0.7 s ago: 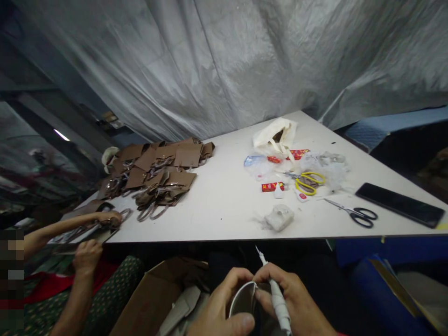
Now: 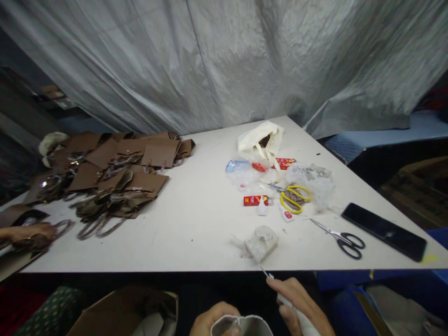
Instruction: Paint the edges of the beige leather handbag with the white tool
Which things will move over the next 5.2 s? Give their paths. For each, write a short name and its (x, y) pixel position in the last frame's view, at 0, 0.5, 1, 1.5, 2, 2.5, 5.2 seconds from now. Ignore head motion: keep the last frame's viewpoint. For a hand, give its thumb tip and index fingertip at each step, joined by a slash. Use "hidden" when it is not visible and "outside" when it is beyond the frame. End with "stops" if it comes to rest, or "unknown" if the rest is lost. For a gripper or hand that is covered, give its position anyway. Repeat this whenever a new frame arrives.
beige leather handbag: outside (247, 296) (253, 288) (259, 297) (266, 310) (269, 312) hidden
white edge painting tool: (289, 317) (302, 263) (283, 260) (300, 255) (291, 261) (289, 262) (278, 269)

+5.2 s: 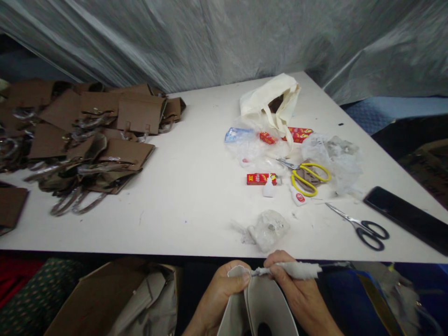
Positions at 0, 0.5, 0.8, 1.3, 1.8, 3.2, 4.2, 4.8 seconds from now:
white edge painting tool: (293, 270) (325, 303) outside outside outside outside outside (223, 319)
right hand: (271, 264)/(267, 276) (290, 279)/(276, 267) (304, 291)/(297, 282) outside outside outside outside (201, 305)/(213, 302)

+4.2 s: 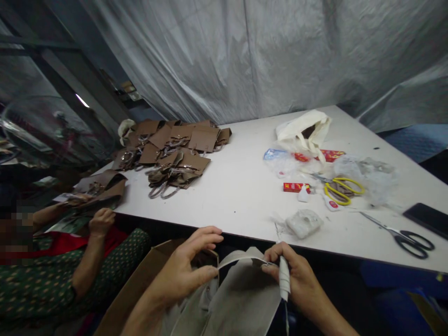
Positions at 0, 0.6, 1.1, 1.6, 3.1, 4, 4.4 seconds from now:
beige leather handbag: (231, 299) (249, 279) (224, 255) (295, 270) (303, 265) (306, 264) (297, 263)
white edge painting tool: (283, 271) (273, 254) (331, 262) (347, 238) (336, 237) (330, 237) (342, 228)
left hand: (215, 267)/(222, 241) (261, 253)/(265, 244) (234, 222)/(232, 228) (291, 259)/(291, 262) (300, 254)/(300, 255) (303, 255)/(301, 256) (292, 247)/(288, 252)
right hand: (265, 267)/(272, 267) (259, 242)/(265, 245) (310, 245)/(296, 237) (322, 226)/(320, 231) (316, 231)/(313, 247) (312, 231)/(314, 250) (319, 217)/(315, 223)

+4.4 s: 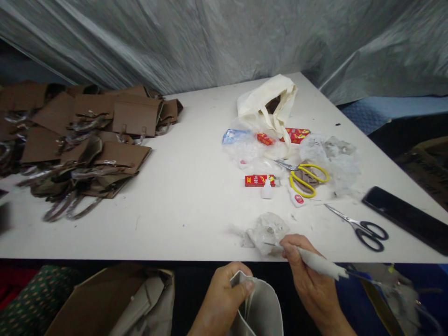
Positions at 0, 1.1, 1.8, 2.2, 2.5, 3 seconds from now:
beige leather handbag: (259, 308) (253, 308) (253, 310) (252, 312) (251, 318) outside
white edge painting tool: (316, 262) (303, 259) (297, 268) (296, 301) (310, 324) (284, 335)
left hand: (253, 283)/(249, 286) (254, 281)/(249, 281) (253, 279)/(250, 281) (252, 278)/(247, 278) (251, 281)/(245, 281) (247, 306)/(241, 307)
right hand: (287, 244)/(282, 250) (280, 254)/(276, 272) (271, 262)/(272, 279) (263, 286)/(264, 295) (272, 310)/(261, 300) (252, 325)/(258, 315)

